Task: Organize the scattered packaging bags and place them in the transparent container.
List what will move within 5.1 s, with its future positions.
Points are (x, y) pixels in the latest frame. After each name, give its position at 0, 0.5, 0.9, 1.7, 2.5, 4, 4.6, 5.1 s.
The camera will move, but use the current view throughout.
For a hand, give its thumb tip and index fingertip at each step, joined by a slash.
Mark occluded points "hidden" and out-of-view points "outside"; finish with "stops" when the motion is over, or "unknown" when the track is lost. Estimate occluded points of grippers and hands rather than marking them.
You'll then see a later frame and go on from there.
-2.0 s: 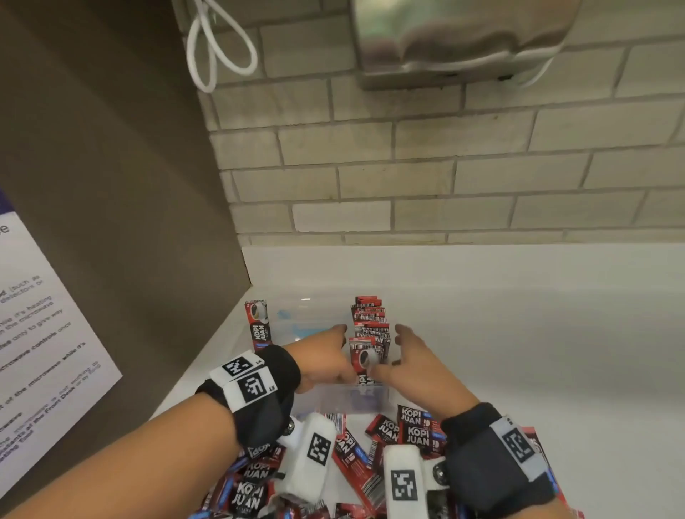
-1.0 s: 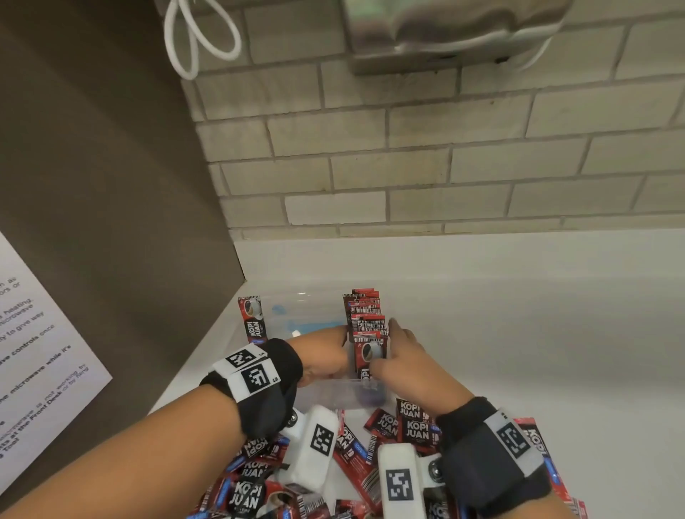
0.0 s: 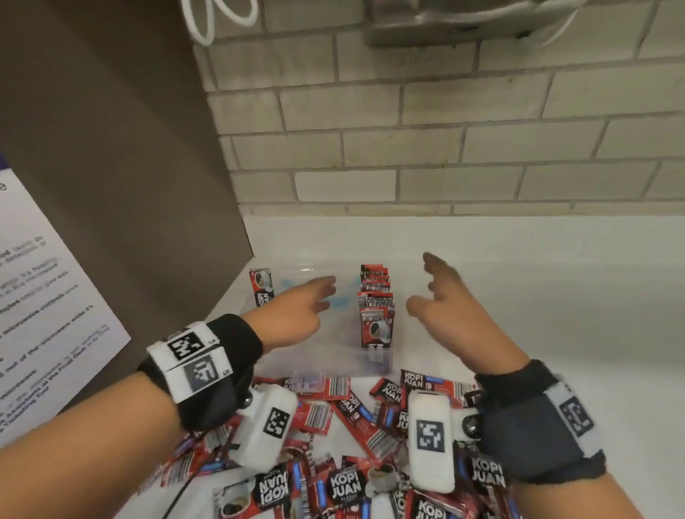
bunch of red coffee sachets: hidden hidden hidden outside (295, 301) (322, 309) (313, 325) (306, 333)
left hand: (305, 323)/(335, 280) outside/(309, 485) outside/(312, 480) outside/(348, 511) (330, 298)/(334, 289) (355, 335)/(336, 292) (327, 333)/(337, 336) (299, 287)/(326, 279)
right hand: (405, 301)/(419, 251) outside/(296, 487) outside/(316, 427) (397, 485)/(373, 465) (327, 341)/(314, 324) (320, 320)/(326, 304) (320, 290)/(331, 292) (323, 302)/(320, 303)

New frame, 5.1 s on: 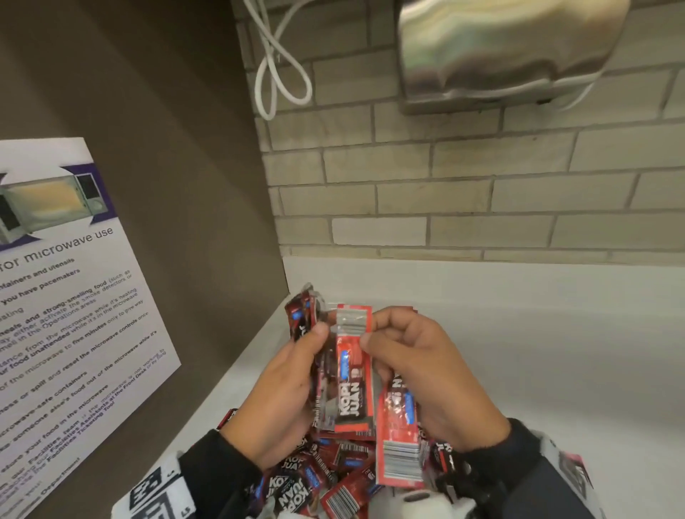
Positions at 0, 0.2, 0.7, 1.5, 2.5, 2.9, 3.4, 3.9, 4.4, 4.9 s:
bunch of red coffee sachets: (340, 366) (331, 364) (344, 399) (336, 378) (336, 317) (377, 326) (380, 332) (372, 336) (376, 336) (376, 332)
left hand: (336, 323)/(360, 317) (367, 353)/(370, 327) (357, 363)/(385, 378) (356, 418)/(358, 341) (341, 344)/(347, 307) (381, 351)/(381, 335) (375, 355)/(368, 340) (382, 369)/(377, 353) (383, 367)/(379, 359) (374, 352)/(375, 357)
right hand: (357, 338)/(355, 338) (341, 347)/(334, 343) (351, 366)/(328, 337) (349, 359)/(322, 341) (433, 323)/(438, 298) (420, 347)/(417, 338) (421, 347)/(414, 344) (419, 345)/(413, 349) (421, 339)/(413, 352) (421, 344)/(413, 356)

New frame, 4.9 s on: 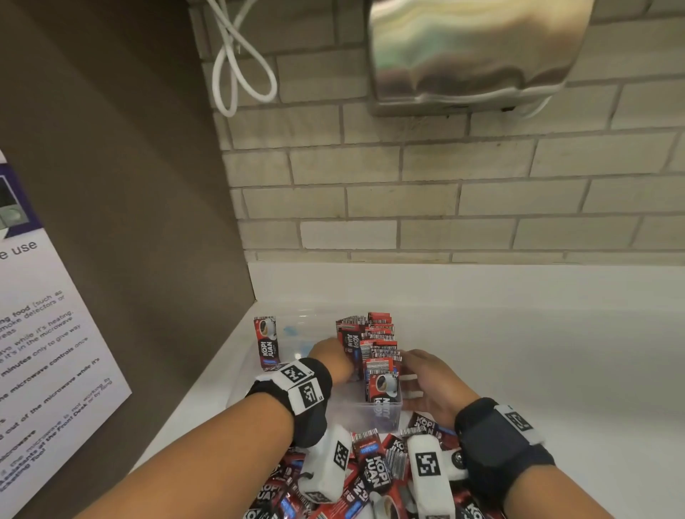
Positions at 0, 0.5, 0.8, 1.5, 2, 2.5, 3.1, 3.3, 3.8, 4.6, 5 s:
bunch of red coffee sachets: hidden hidden hidden hidden (474, 497) (507, 450) (394, 347) (360, 376) (323, 425) (343, 404) (328, 405)
left hand: (348, 362)/(350, 367) (347, 366)/(347, 368) (345, 368)/(343, 367) (289, 369)/(306, 355) outside/(244, 479) outside/(244, 514) (222, 380)/(245, 356) (272, 372)/(296, 351) (299, 435)/(316, 429) (346, 487)/(342, 418) (344, 456)/(330, 394)
right hand: (396, 352)/(387, 364) (394, 356)/(388, 365) (393, 359)/(388, 368) (456, 433)/(460, 405) outside/(454, 458) (489, 450)/(484, 428) (376, 340)/(383, 315) (340, 364)/(347, 334) (278, 418)/(287, 394) (321, 385)/(310, 372) (295, 399)/(306, 366)

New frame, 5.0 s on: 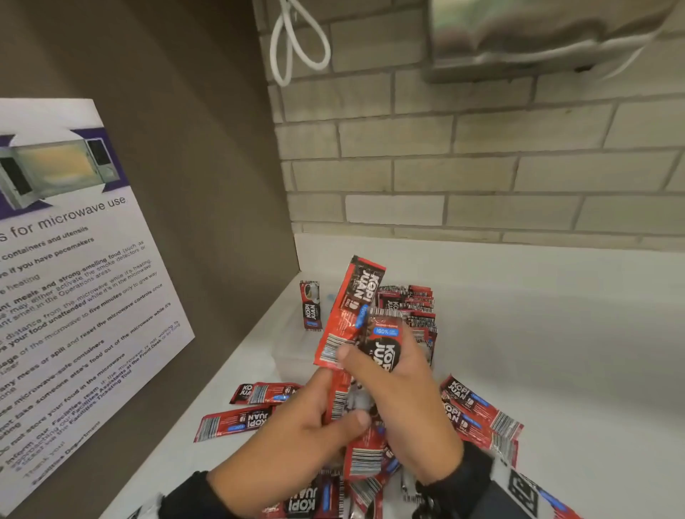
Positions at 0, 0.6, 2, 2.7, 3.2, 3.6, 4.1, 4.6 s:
bunch of red coffee sachets: (366, 358) (375, 370) (373, 385) (359, 385) (341, 371) (361, 297) (378, 318) (388, 322)
left hand: (379, 404)/(368, 350) (369, 408)/(367, 357) (362, 356)/(400, 384) (369, 432)/(371, 369) (348, 397)/(355, 329) (358, 317)/(372, 289) (372, 342)/(385, 317) (378, 337)/(357, 310)
right hand: (336, 350)/(347, 321) (375, 321)/(373, 303) (355, 345)/(386, 292) (339, 344)/(345, 327) (358, 364)/(327, 346) (369, 329)/(383, 273) (455, 327)/(470, 308) (430, 330)/(433, 320)

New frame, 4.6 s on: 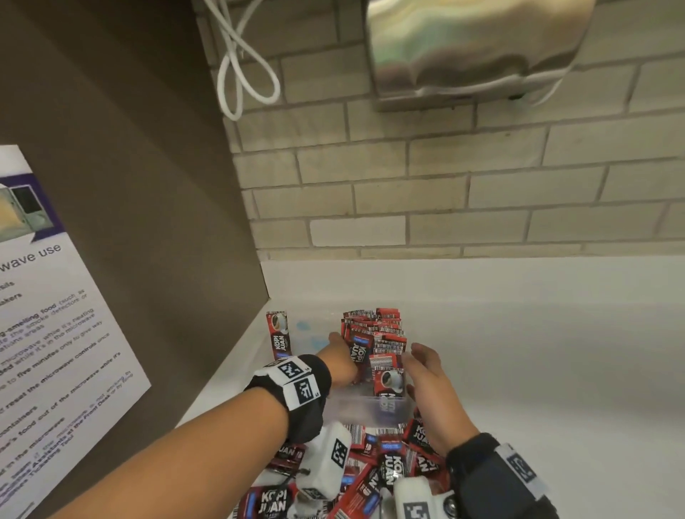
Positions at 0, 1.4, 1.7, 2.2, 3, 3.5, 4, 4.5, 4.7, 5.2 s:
bunch of red coffee sachets: hidden hidden hidden hidden outside outside outside (264, 413) (290, 363) (303, 385)
left hand: (350, 363)/(328, 336) (357, 374)/(367, 375) (345, 373)/(349, 372) (292, 484)/(337, 455) outside outside outside/(311, 503) (264, 436)/(290, 403) (300, 368)/(317, 331) (295, 352)/(308, 327)
right hand: (399, 353)/(403, 342) (402, 353)/(393, 348) (415, 345)/(410, 335) (449, 432)/(434, 402) outside (391, 486)/(429, 411) (437, 470)/(436, 421) (427, 385)/(424, 342) (345, 365)/(352, 317) (298, 368)/(304, 336)

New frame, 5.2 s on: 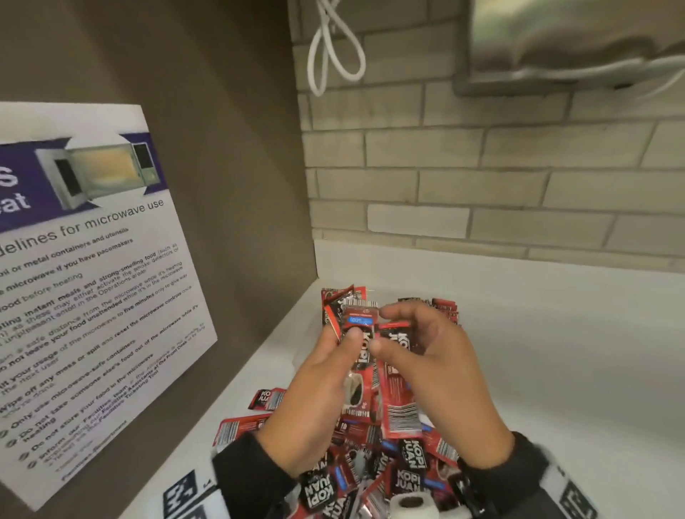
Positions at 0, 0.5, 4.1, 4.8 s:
bunch of red coffee sachets: (369, 358) (373, 385) (369, 315) (378, 305)
left hand: (366, 326)/(376, 304) (365, 346)/(400, 339) (384, 296)/(371, 283) (385, 319)/(401, 296)
right hand: (365, 342)/(375, 311) (356, 339)/(371, 340) unknown

